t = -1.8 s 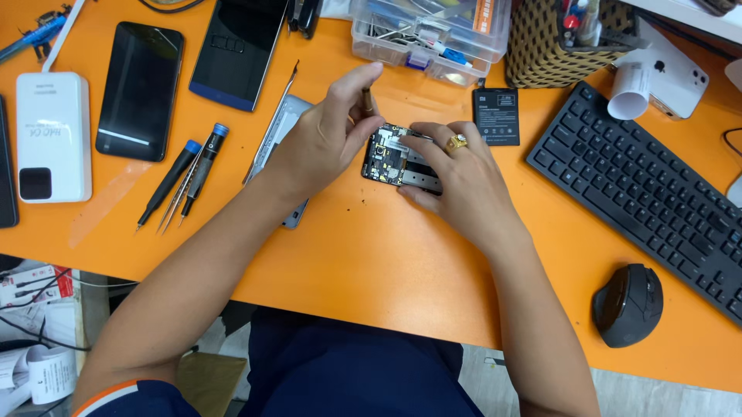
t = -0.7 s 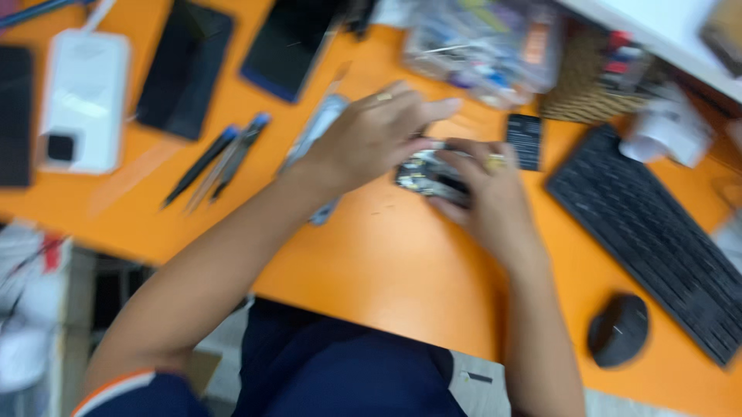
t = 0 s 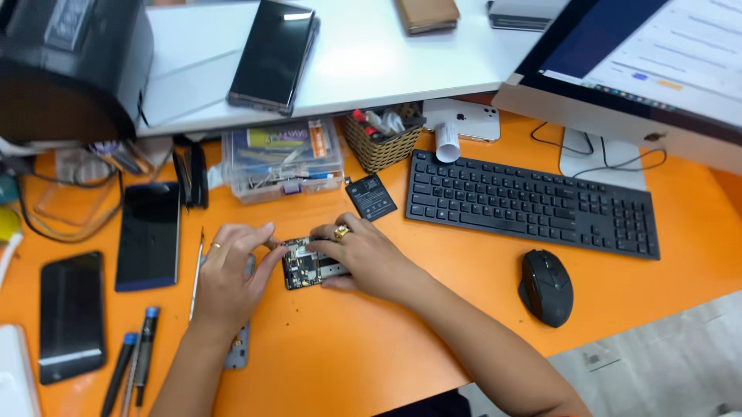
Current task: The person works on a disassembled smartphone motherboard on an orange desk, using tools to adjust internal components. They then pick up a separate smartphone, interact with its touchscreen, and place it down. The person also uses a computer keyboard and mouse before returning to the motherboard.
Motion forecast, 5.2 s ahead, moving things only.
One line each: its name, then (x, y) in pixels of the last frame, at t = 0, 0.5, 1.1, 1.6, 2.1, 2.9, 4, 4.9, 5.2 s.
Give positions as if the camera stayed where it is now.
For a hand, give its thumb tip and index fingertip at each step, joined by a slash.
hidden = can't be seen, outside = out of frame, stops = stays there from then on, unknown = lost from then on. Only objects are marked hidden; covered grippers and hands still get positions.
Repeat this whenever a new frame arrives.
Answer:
disassembled smartphone with exposed motherboard: (315, 262) (314, 262) (308, 263) (311, 264) (331, 254) (329, 250) stops
brass precision screwdriver: (274, 243) (282, 247) (255, 259) (274, 272) (287, 272) (292, 278) stops
left hand: (284, 256)/(275, 232) (281, 262)/(273, 225) (267, 265)/(250, 230) (270, 272)/(257, 274) (283, 279)/(281, 270) (292, 288)/(292, 273) (299, 289)/(300, 273) (297, 288)/(297, 279) (290, 286)/(291, 278)
right hand: (328, 291)/(314, 253) (322, 286)/(307, 250) (313, 288)/(297, 250) (304, 266)/(303, 260) (300, 280)/(304, 268) (298, 281)/(311, 275) (300, 284)/(328, 278) stops

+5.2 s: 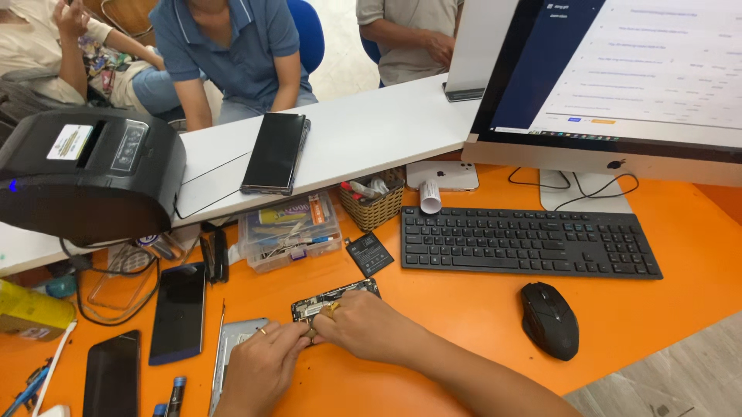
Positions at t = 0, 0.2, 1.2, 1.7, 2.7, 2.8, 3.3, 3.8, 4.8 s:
disassembled smartphone with exposed motherboard: (333, 305) (336, 304) (325, 309) (304, 322) (292, 327) stops
brass precision screwdriver: (310, 332) (311, 332) (299, 329) (253, 319) (260, 337) (260, 337) (260, 337) (260, 337) hidden
black iPhone with notched screen: (111, 378) (111, 378) (111, 378) (111, 378) (119, 376) (115, 378) (114, 379) (167, 325) (303, 266)
left hand: (306, 343)/(308, 336) (307, 344)/(304, 346) (302, 344)/(303, 338) (286, 322)/(276, 313) (150, 345)/(109, 347) (146, 347)/(101, 344) (143, 368)/(78, 368) (202, 315)/(124, 305) (268, 289)/(272, 254)
right hand: (312, 343)/(337, 335) (313, 344)/(338, 335) (316, 336)/(329, 326) (334, 310)/(315, 293) (322, 348)/(331, 351) outside outside (289, 350)/(275, 313) (329, 286)/(315, 267)

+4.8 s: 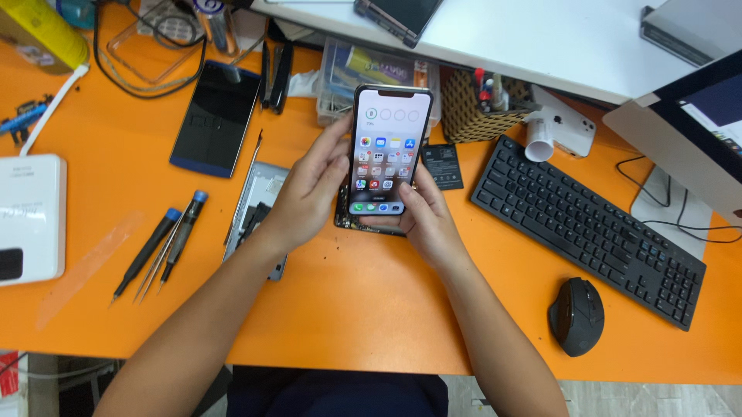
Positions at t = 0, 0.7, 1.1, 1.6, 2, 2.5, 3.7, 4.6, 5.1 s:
black iPhone with notched screen: (386, 151) (358, 159) (365, 160) (378, 157) (393, 150) (390, 151) (399, 159) (386, 155) (393, 153)
left hand: (346, 159)/(362, 117) (372, 175)/(341, 143) (363, 175)/(344, 147) (348, 169)/(359, 138) (353, 166)/(363, 128) (352, 166)/(362, 132) (359, 177)/(373, 139) (343, 168)/(358, 131) (381, 182)/(373, 124)
right hand: (403, 187)/(390, 157) (386, 201)/(370, 160) (390, 203)/(372, 161) (413, 188)/(383, 158) (416, 181)/(393, 157) (412, 185)/(394, 158) (420, 186)/(404, 157) (374, 236)/(401, 147) (392, 209)/(407, 155)

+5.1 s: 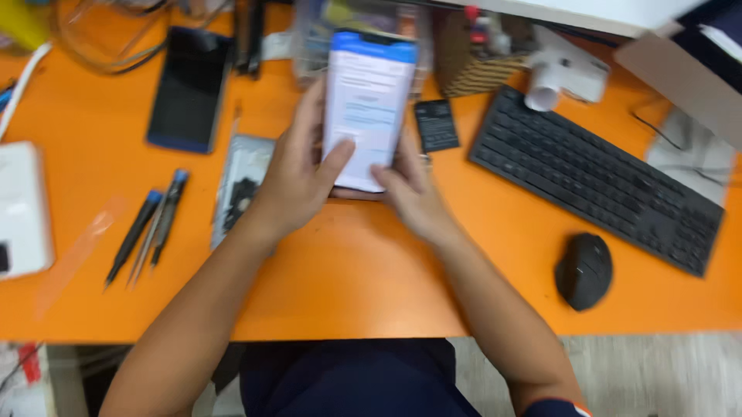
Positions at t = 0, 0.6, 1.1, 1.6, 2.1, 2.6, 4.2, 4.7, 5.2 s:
black iPhone with notched screen: (365, 111) (335, 130) (339, 131) (341, 123) (335, 126) (354, 123) hidden hidden hidden
left hand: (353, 143)/(339, 80) (305, 126)/(300, 96) (319, 129)/(312, 99) (281, 167)/(299, 113) (273, 173)/(289, 120) (314, 168)/(307, 111) unknown
right hand: (373, 173)/(385, 114) (350, 188)/(349, 122) (357, 187)/(348, 128) (352, 203)/(349, 120) (337, 218)/(337, 125) (348, 187)/(356, 123) (565, 275)/(580, 254) stops

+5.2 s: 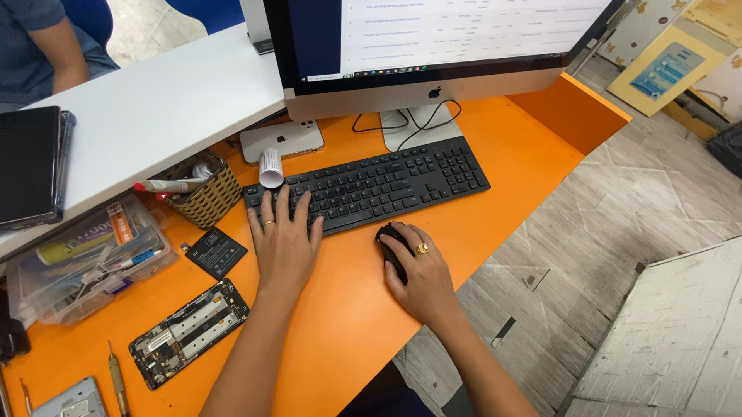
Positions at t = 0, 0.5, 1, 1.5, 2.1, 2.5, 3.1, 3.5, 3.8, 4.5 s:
right hand: (389, 266)/(381, 242) (385, 267)/(379, 241) (392, 201)/(391, 185) (393, 201)/(389, 182) (368, 195)/(379, 173) (368, 195)/(376, 173) (349, 216)/(350, 183) (355, 211)/(365, 199) (358, 206)/(366, 188) (385, 265)/(384, 240)

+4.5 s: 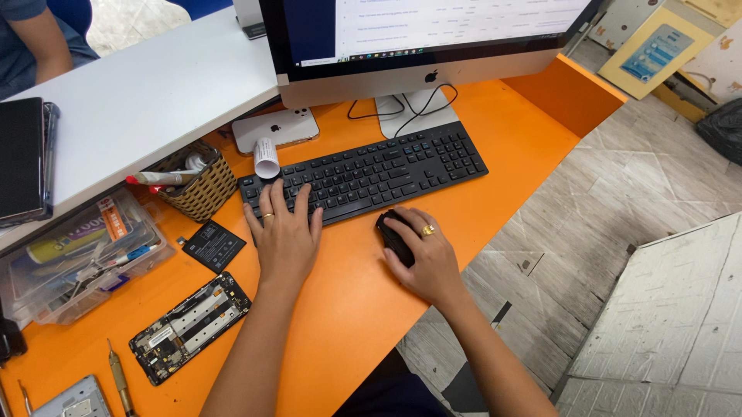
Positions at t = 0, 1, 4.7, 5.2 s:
left hand: (318, 215)/(306, 195) (319, 213)/(307, 194) (75, 176)/(71, 155) unknown
right hand: (386, 253)/(385, 227) (395, 253)/(385, 229) (152, 357)/(175, 350) (151, 348)/(184, 343)

